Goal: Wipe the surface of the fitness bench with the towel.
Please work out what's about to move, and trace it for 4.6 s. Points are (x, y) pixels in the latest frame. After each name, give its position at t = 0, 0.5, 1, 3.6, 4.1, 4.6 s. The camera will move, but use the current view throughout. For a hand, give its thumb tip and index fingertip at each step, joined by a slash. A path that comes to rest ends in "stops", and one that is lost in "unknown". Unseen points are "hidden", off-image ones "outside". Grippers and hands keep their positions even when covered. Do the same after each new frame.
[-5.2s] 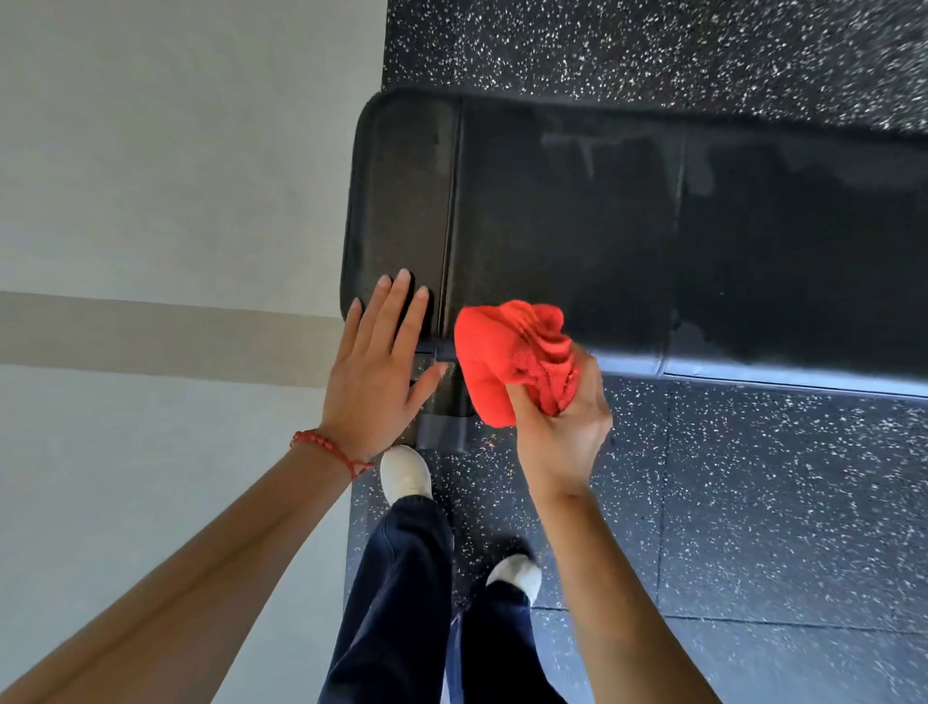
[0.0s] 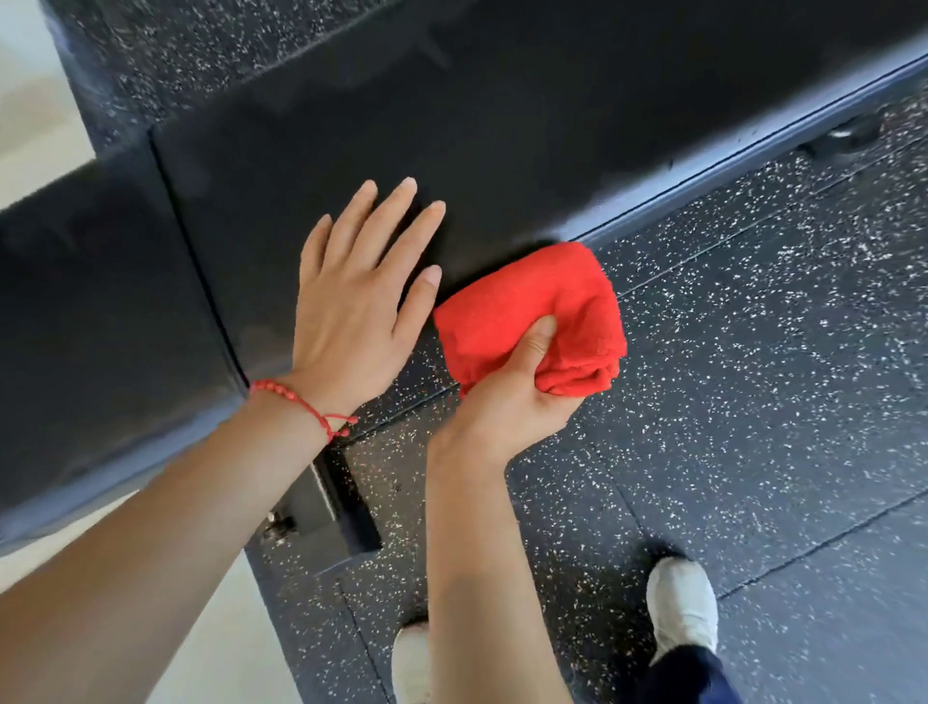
red towel: hidden hidden (612, 281) hidden hidden outside
left hand: (429, 262)/(431, 202) (455, 264)/(456, 201) (486, 225)/(477, 187) (824, 51)/outside (819, 49)/outside outside

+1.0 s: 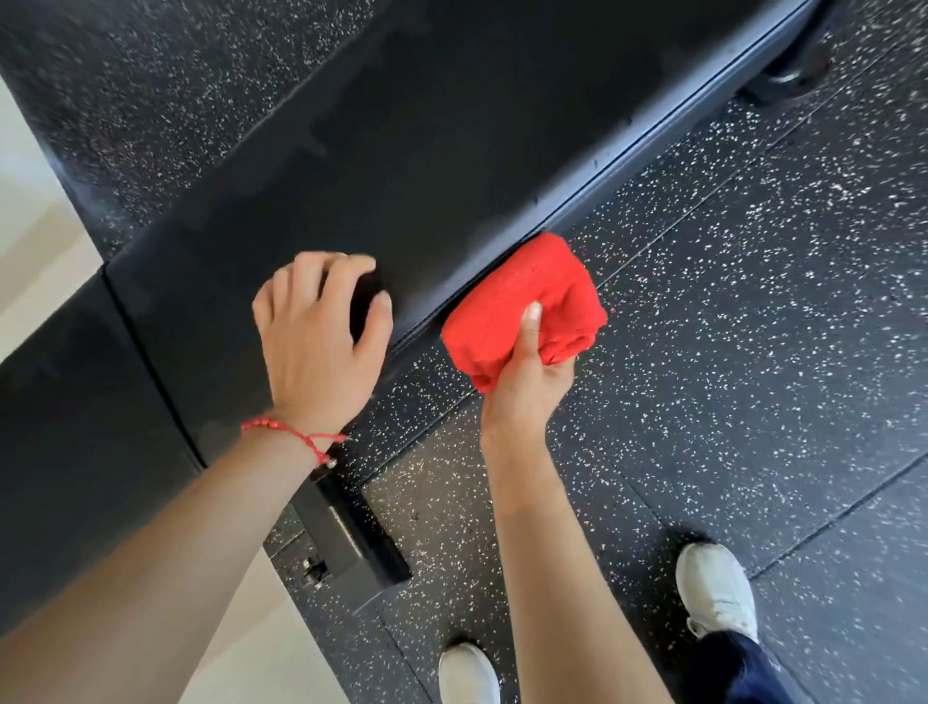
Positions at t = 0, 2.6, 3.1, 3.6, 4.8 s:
red towel: (523, 308) hidden hidden (836, 73) hidden
left hand: (379, 293)/(371, 257) (664, 54)/outside (659, 53)/outside outside outside

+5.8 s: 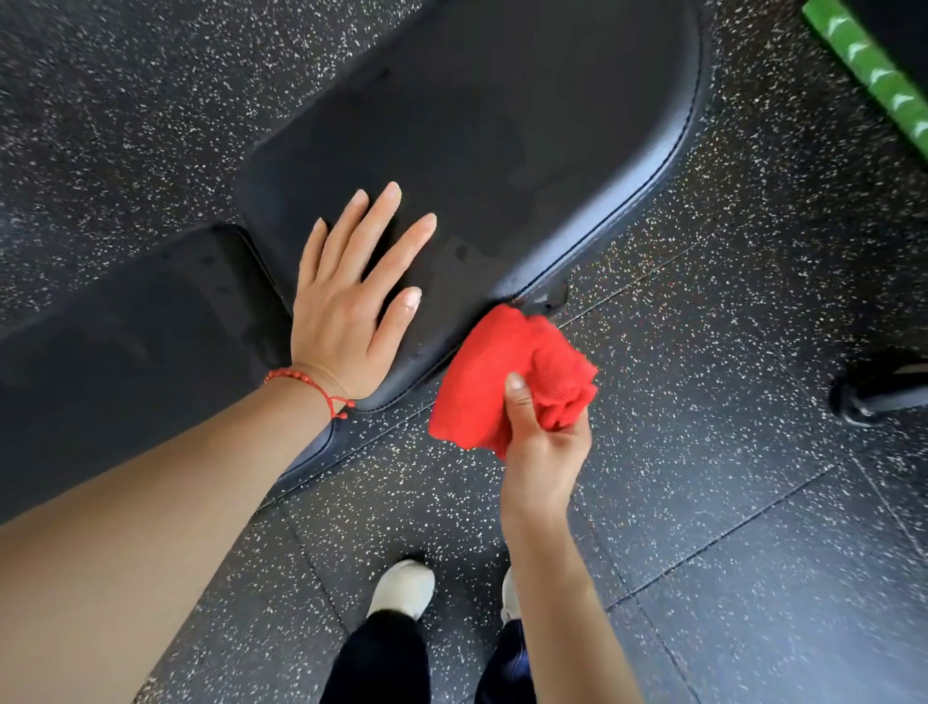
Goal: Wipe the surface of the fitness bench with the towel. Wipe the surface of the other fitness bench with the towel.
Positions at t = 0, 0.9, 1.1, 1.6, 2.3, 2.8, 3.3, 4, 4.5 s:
red towel: (512, 377) outside outside outside outside outside outside hidden outside
left hand: (411, 276)/(424, 213) (587, 524)/(585, 450) (714, 682)/(698, 579) outside outside outside outside outside outside
right hand: (497, 366)/(524, 358) (765, 694)/outside outside outside outside unknown

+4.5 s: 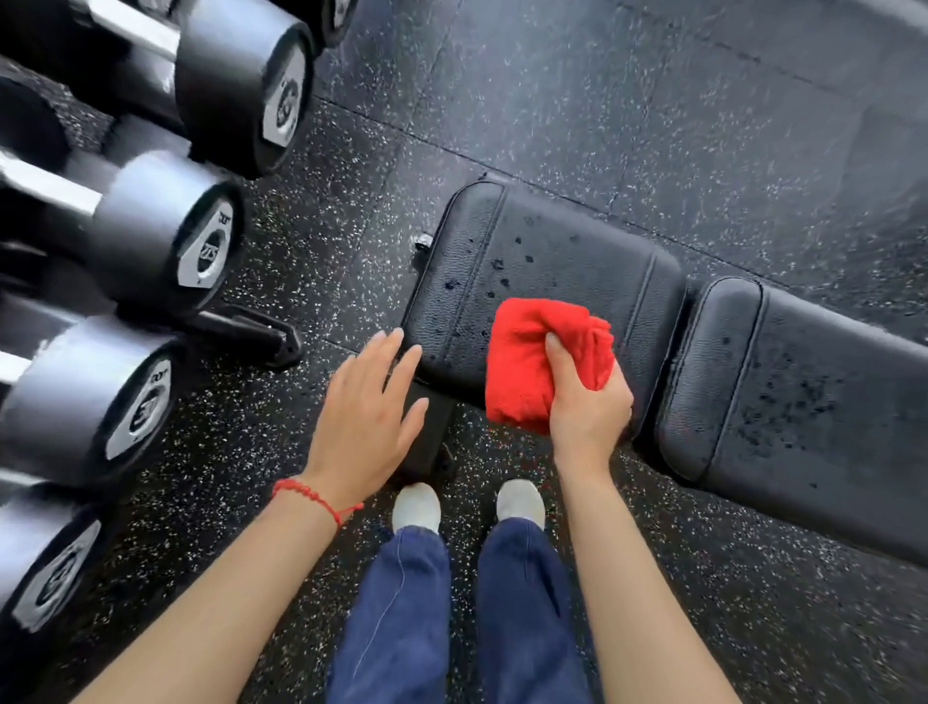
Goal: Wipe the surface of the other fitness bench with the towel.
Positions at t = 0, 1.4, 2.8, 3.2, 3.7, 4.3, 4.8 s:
red towel: (545, 360) (485, 225) (546, 305) (553, 281) (536, 379) (580, 336) (633, 307)
left hand: (419, 393)/(408, 348) (450, 356)/(396, 323) (478, 292)/(452, 246) (478, 296)/(453, 246) (477, 295)/(454, 247) (479, 295)/(455, 248) (546, 326)/(548, 277)
right hand: (549, 334)/(564, 339) (468, 219)/(494, 212) (521, 289)/(565, 297) (568, 235)/(586, 274) (546, 342)/(562, 372) (585, 303)/(610, 330) (644, 267)/(668, 299)

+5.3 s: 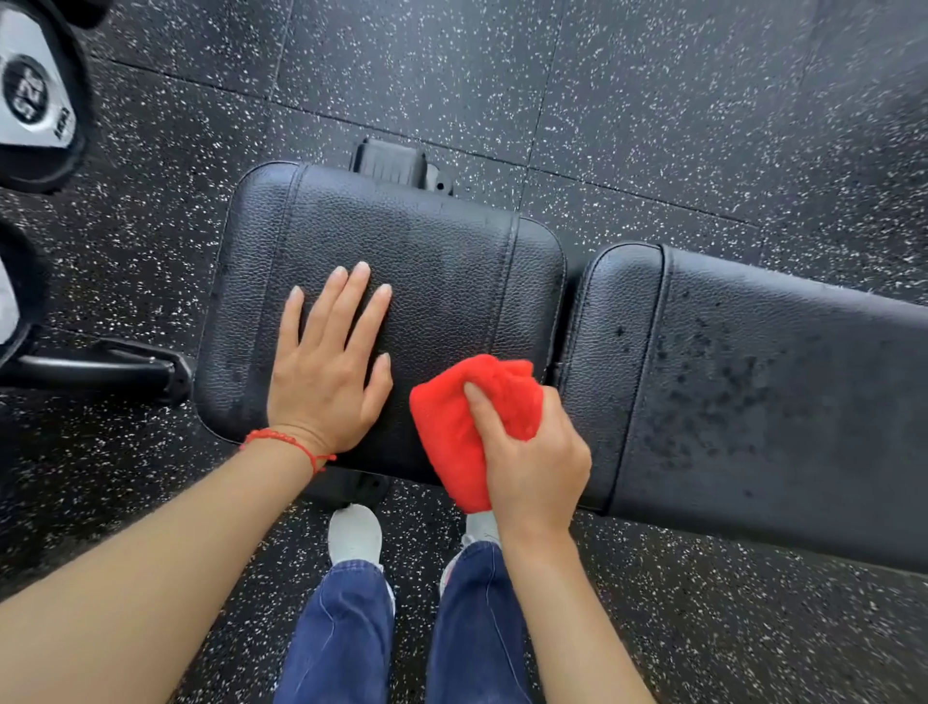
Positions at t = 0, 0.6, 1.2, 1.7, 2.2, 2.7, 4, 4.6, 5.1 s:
red towel: (474, 422) (617, 420) (636, 301) (612, 452) (668, 420) (743, 359) (808, 464) (822, 404) (830, 418)
left hand: (383, 347)/(378, 280) (496, 339)/(494, 279) (518, 342)/(515, 282) (519, 343)/(515, 283) (520, 342)/(513, 282) (618, 388)/(613, 329) (683, 381)/(683, 325) stops
right hand: (469, 386)/(508, 396) (623, 379)/(646, 394) (638, 263)/(680, 295) (621, 413)/(643, 433) (684, 383)/(700, 409) (766, 313)/(782, 346) (829, 432)/(843, 419) (858, 375)/(872, 360) (869, 377)/(875, 372)

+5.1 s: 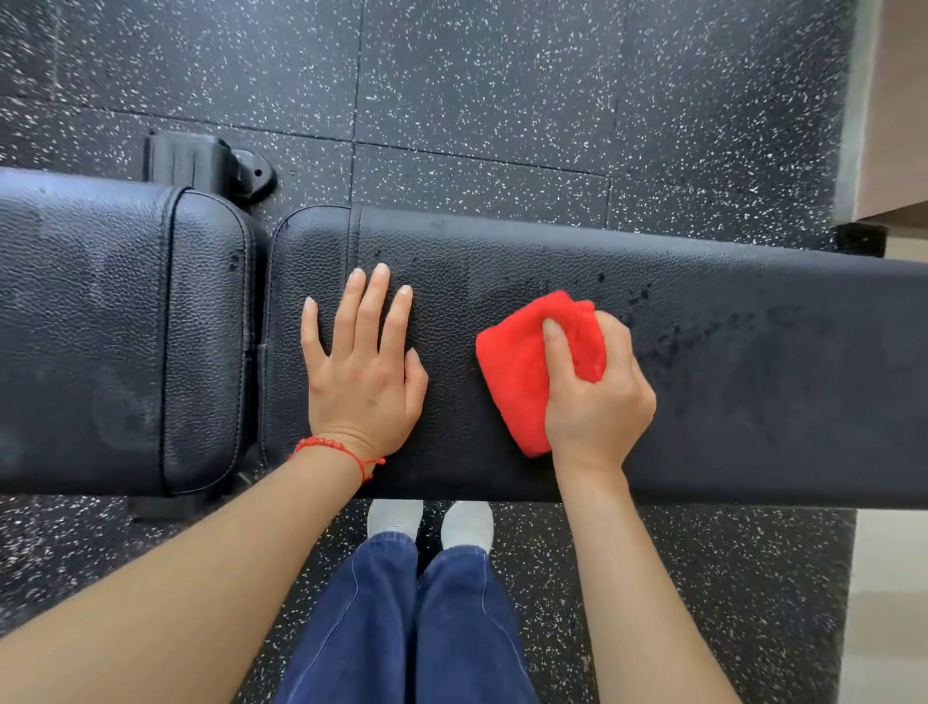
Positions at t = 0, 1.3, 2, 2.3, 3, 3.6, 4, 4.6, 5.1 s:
red towel: (538, 363) (631, 390) (672, 297) (695, 472) (757, 374) (819, 295) (839, 472) (905, 336) outside
left hand: (405, 344)/(396, 284) (527, 363)/(522, 302) (529, 362)/(523, 301) (532, 361)/(525, 301) (666, 386)/(666, 326) (683, 384)/(677, 328) (692, 375)/(681, 326) (765, 381)/(762, 327) (839, 372)/(852, 323)
right hand: (553, 315)/(583, 308) (656, 357)/(673, 342) (695, 255)/(721, 240) (711, 431)/(714, 417) (790, 338)/(793, 324) (863, 250)/(866, 247) (867, 435)/(854, 422) outside outside

